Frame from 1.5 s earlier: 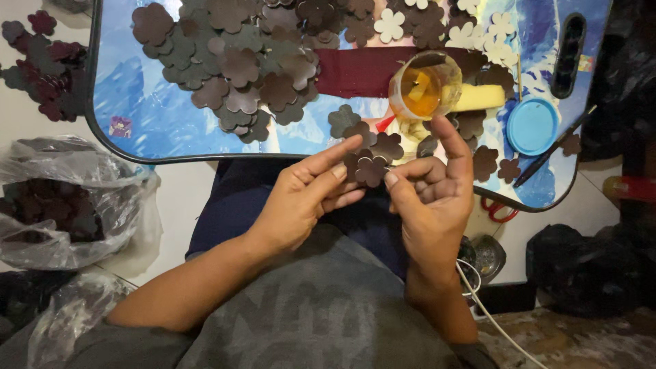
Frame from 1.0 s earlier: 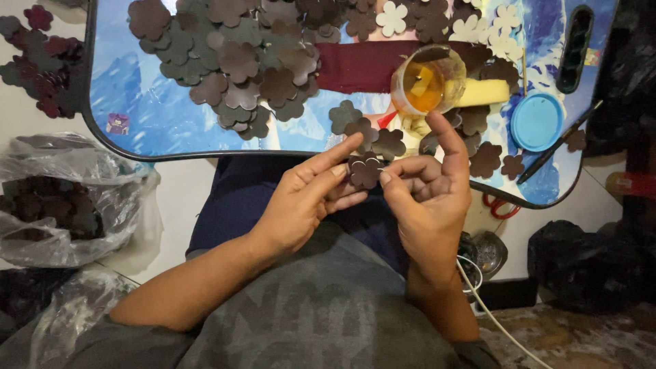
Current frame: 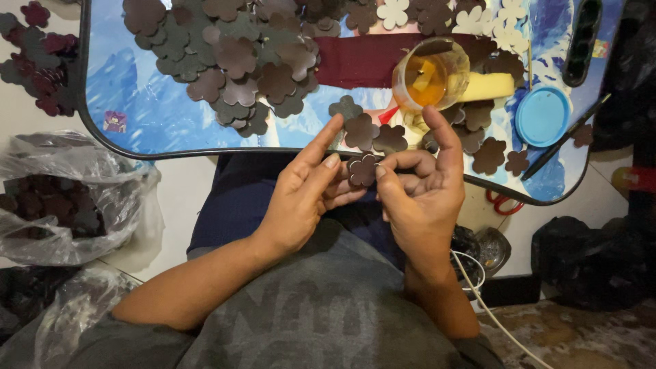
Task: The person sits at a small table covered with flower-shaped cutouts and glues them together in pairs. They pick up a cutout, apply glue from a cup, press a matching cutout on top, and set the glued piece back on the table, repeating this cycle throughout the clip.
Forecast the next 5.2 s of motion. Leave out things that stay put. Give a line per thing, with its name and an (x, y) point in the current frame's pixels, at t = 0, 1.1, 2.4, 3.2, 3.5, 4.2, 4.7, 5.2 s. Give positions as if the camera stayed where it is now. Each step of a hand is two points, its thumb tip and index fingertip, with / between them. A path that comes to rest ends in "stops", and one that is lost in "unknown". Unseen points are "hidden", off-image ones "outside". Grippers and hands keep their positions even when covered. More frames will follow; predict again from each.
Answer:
left hand: (332, 160)/(339, 119) (351, 176)/(331, 112) (348, 171)/(345, 124) (353, 182)/(341, 120) (355, 185)/(344, 122) (358, 183)/(349, 119) outside (366, 34)/(369, 16)
right hand: (384, 169)/(432, 113) (379, 176)/(424, 116) (386, 177)/(424, 116) (377, 185)/(417, 121) (375, 182)/(420, 118) (374, 182)/(424, 116) (431, 144)/(487, 105) (391, 106)/(429, 78)

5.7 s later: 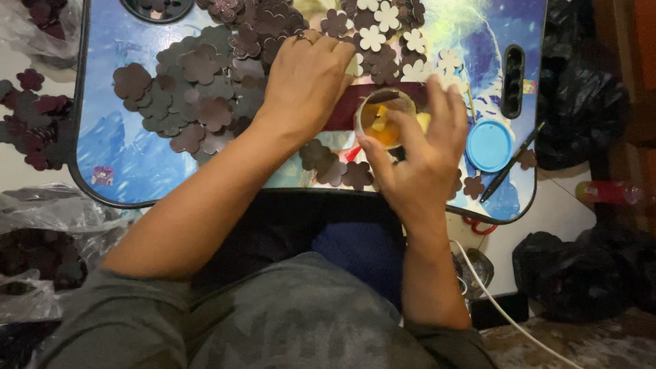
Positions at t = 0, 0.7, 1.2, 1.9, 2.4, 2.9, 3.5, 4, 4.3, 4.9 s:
small brown flower cutout with white back: (354, 66) (346, 103) (341, 128) (350, 190) (346, 193) (345, 210) (345, 208) (360, 210) (378, 201) (338, 215)
left hand: (349, 81)/(345, 61) (352, 69)/(353, 61) (326, 128)/(319, 93) (334, 193)/(325, 129) (330, 191)/(315, 125) (329, 205)/(329, 149) (338, 196)/(341, 163) (330, 183)/(335, 152) (331, 196)/(333, 167) (316, 168)/(322, 152)
right hand: (361, 136)/(391, 117) (354, 185)/(388, 159) (410, 225)/(403, 202) (362, 203)/(352, 186) (358, 210)/(347, 193) (363, 216)/(391, 187) (363, 221)/(406, 186) (375, 218)/(420, 186) (391, 211)/(443, 180) (351, 221)/(368, 187)

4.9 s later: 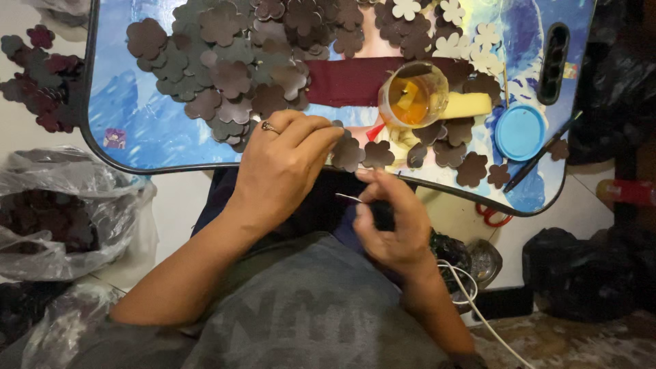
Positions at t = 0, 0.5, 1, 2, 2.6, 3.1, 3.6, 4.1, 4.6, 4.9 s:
small brown flower cutout with white back: (350, 197) (378, 192) (344, 178) (357, 169) (368, 193) (363, 194) (360, 198) (356, 192) (352, 189) (350, 187)
larger brown flower cutout: (346, 153) (351, 150) (340, 138) (298, 133) (356, 175) (358, 190) (357, 195) (355, 190) (352, 187) (350, 186)
left hand: (331, 146)/(339, 130) (350, 167)/(339, 162) (332, 132)/(321, 125) (284, 123)/(293, 119) (342, 175)/(345, 128) (339, 183)/(341, 126) (341, 185)/(342, 130) (350, 199)/(337, 125) (344, 188)/(331, 121) (341, 186)/(328, 118)
right hand: (362, 204)/(384, 171) (389, 200)/(424, 161) (356, 181)/(372, 142) (370, 174)/(419, 127) (385, 199)/(425, 140) (380, 196)/(416, 136) (374, 202)/(408, 137) (369, 197)/(408, 135) (379, 191)/(420, 134) (381, 191)/(421, 133)

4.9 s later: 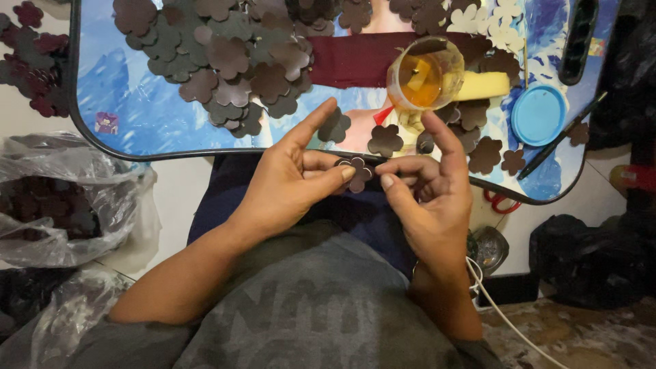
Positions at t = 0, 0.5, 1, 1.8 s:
small brown flower cutout with white back: (355, 174) (359, 177) (368, 177) (374, 151)
larger brown flower cutout: (355, 173) (358, 176) (368, 175) (374, 151)
left hand: (346, 172)/(331, 101) (348, 175)/(335, 106) (354, 184)/(340, 106) (352, 156)/(345, 62)
right hand: (387, 178)/(430, 117) (375, 178)/(414, 118) (386, 177)/(425, 118) (390, 187)/(451, 117)

